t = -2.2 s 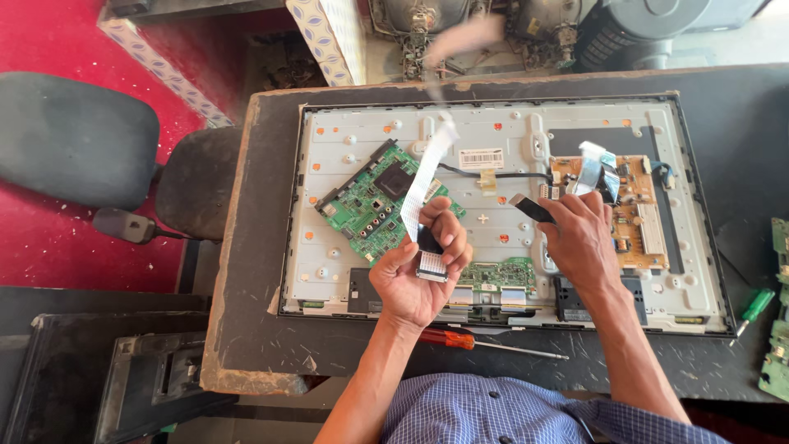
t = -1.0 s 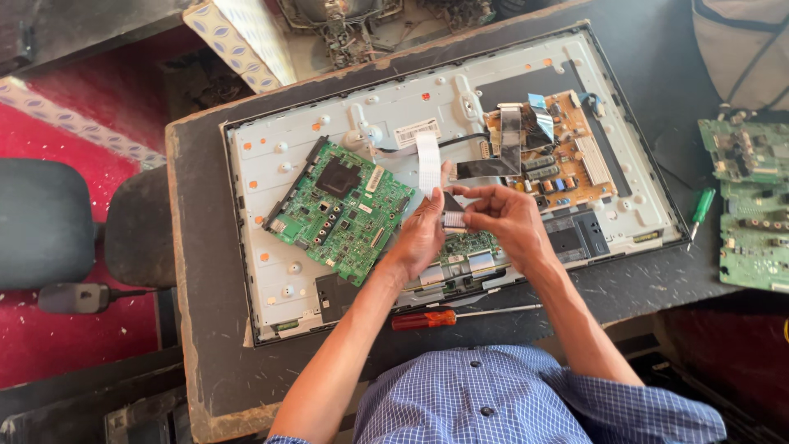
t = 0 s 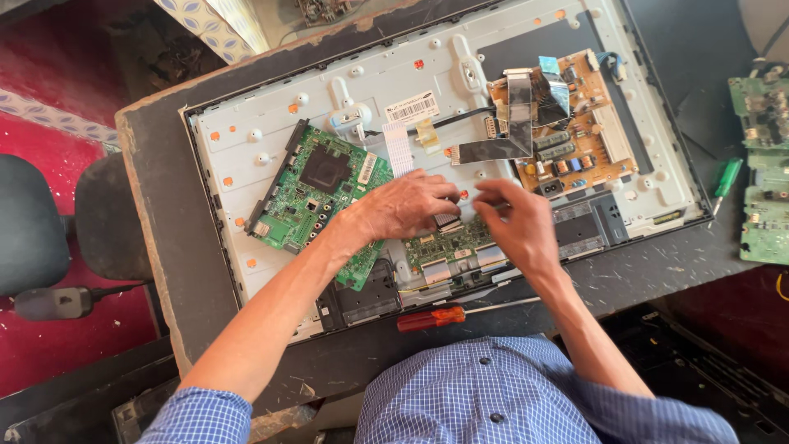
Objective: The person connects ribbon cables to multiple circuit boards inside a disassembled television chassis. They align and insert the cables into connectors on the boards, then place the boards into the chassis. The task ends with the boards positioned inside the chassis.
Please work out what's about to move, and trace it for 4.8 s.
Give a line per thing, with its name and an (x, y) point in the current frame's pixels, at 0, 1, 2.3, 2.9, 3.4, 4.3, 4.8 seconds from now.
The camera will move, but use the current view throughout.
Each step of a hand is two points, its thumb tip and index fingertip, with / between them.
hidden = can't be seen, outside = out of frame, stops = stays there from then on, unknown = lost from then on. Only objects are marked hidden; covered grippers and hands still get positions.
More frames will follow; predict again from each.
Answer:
long folded black-and-white ribbon cable: (398, 148) (412, 161) (421, 165) (420, 167) (420, 168) (383, 156) (257, 136)
left hand: (428, 232)/(456, 215) (451, 235)/(464, 229) (451, 240)/(458, 236) (427, 256)/(456, 241) (439, 262)/(448, 243) (434, 229)/(473, 210) (319, 203)/(303, 165)
right hand: (477, 205)/(478, 184) (515, 238)/(515, 227) (519, 244)/(520, 233) (522, 245)/(521, 233) (525, 249)/(524, 234) (533, 250)/(534, 240) (591, 238)/(597, 228)

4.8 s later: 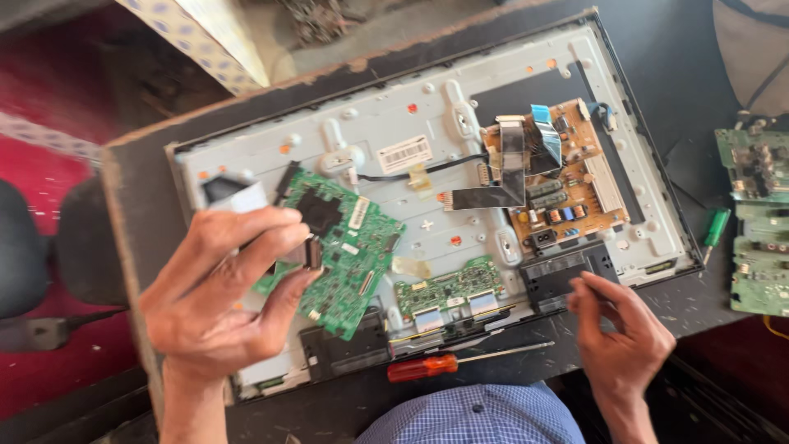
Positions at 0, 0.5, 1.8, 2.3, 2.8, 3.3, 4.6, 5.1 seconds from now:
long folded black-and-white ribbon cable: (244, 201) (222, 389) (260, 373) (283, 403) (387, 363) (390, 307) (423, 257) (460, 215)
L-shaped ribbon cable with blue tip: (510, 185) (510, 185) (629, 151) (678, 174) (676, 193) stops
short folded ribbon cable with blue tip: (546, 142) (546, 142) (546, 142) (546, 142) (544, 127) (516, 175) (514, 411) (444, 418)
left hand: (308, 264)/(291, 232) (259, 378)/(218, 350) (248, 333)/(257, 321) (310, 401)/(273, 379) (419, 370)/(400, 331) (425, 324)/(406, 264) (406, 293)/(364, 249) (418, 295)/(382, 259)
right hand: (584, 284)/(589, 274) (533, 222)/(549, 189) (642, 147)/(656, 138) (663, 171)/(692, 165) (491, 161)/(482, 136) (515, 166)/(505, 156) (574, 289)/(555, 266) (439, 294)/(451, 276)

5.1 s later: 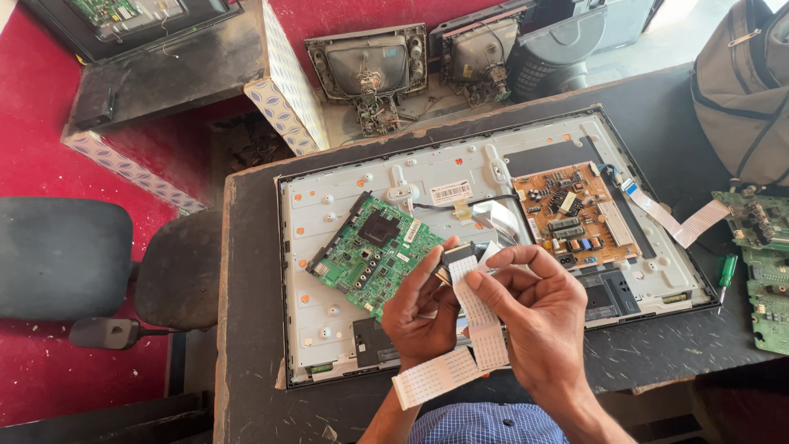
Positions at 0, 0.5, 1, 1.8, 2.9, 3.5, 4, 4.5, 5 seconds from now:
long folded black-and-white ribbon cable: (496, 220) (480, 238) (462, 273) (461, 265) (459, 300) (462, 305) (464, 307) (466, 313) (467, 320)
short folded ribbon cable with blue tip: (481, 345) (484, 348) (534, 317) (509, 291) (511, 289) (512, 291) (509, 288) (505, 284) (503, 284)
left hand: (459, 287)/(434, 249) (465, 288)/(437, 250) (447, 279)/(424, 229) (447, 288)/(444, 234) (435, 279)/(447, 230) (439, 281)/(454, 230) (440, 277)/(456, 231) (452, 284)/(462, 234) (458, 287)/(464, 241)
right hand: (478, 276)/(488, 265) (478, 275)/(487, 262) (548, 257)/(552, 226) (479, 284)/(473, 267) (463, 296)/(452, 279) (465, 294)/(457, 278) (466, 295)/(459, 280) (469, 298)/(467, 285) (474, 296)/(472, 284)

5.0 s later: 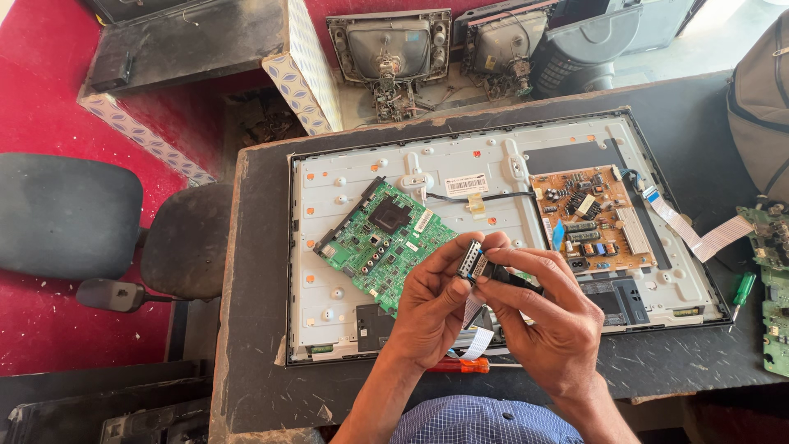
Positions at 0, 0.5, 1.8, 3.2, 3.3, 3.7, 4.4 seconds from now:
long folded black-and-white ribbon cable: (473, 314) (472, 332) (453, 334) (330, 284) (328, 286) (406, 311) (519, 348)
short folded ribbon cable with blue tip: (520, 281) (504, 300) (497, 316) (568, 284) (572, 285) (575, 267) (575, 267)
left hand: (467, 281)/(476, 235) (475, 287)/(467, 237) (442, 280)/(449, 241) (289, 269)/(296, 218) (284, 273)/(287, 220) (482, 364)/(502, 318) (443, 308)/(440, 297)
right hand: (483, 291)/(482, 279) (513, 274)/(509, 255) (501, 277)/(490, 262) (587, 242)/(584, 231) (591, 244)/(589, 234) (510, 286)/(491, 289) (518, 300)/(512, 283)

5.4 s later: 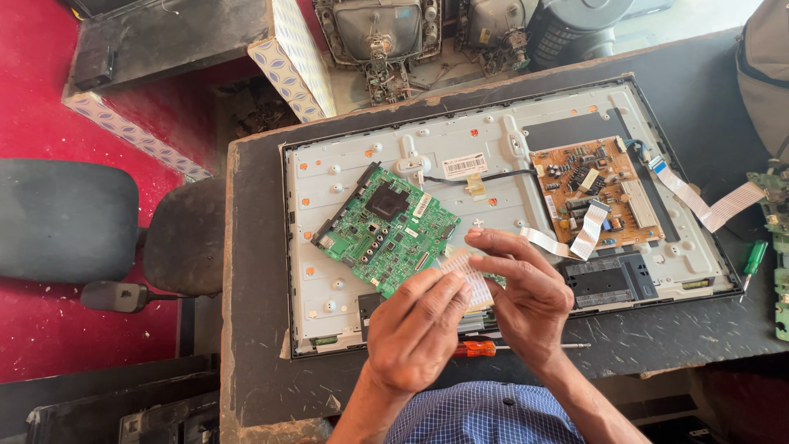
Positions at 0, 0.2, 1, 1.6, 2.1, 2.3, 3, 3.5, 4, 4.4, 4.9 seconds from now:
long folded black-and-white ribbon cable: (469, 281) (491, 338) (475, 308) (477, 308) (481, 305) (480, 305) (483, 303) (482, 304) (482, 305) (480, 304) (487, 306)
left hand: (465, 294)/(460, 285) (436, 285)/(429, 270) (407, 272)/(412, 258) (409, 273)/(414, 258) (407, 276)/(413, 259) stops
right hand: (476, 278)/(473, 259) (545, 278)/(540, 277) (446, 272)/(450, 272) stops

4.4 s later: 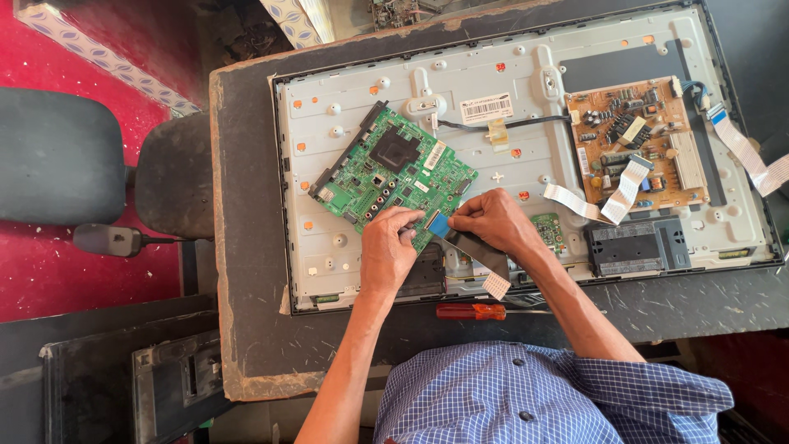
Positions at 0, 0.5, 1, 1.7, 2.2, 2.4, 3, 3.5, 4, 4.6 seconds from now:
long folded black-and-white ribbon cable: (488, 261) (495, 263) (507, 267) (502, 270) (498, 268) (498, 266) (470, 262) (453, 276) (443, 291) (436, 287)
green main circuit board with black heatsink: (394, 175) (394, 175) (394, 175) (394, 175) (394, 175) (394, 175) (388, 175) (339, 118) (339, 121) (340, 100)
left hand: (411, 233)/(422, 212) (411, 235)/(423, 213) (422, 240)/(431, 218) (432, 226)/(430, 222) (429, 223)/(426, 221) (407, 229)/(400, 213) (378, 217)/(373, 198) (282, 175)/(276, 125) (245, 193)/(257, 146) (249, 190)/(252, 142)
right hand: (451, 223)/(453, 225) (455, 224)/(456, 227) (464, 228)/(467, 232) (459, 229)/(459, 232) (456, 228)/(456, 230) (457, 226)/(456, 229) (438, 214)/(432, 203) (436, 189)/(419, 170) (415, 200)/(393, 187) (410, 215)/(385, 179)

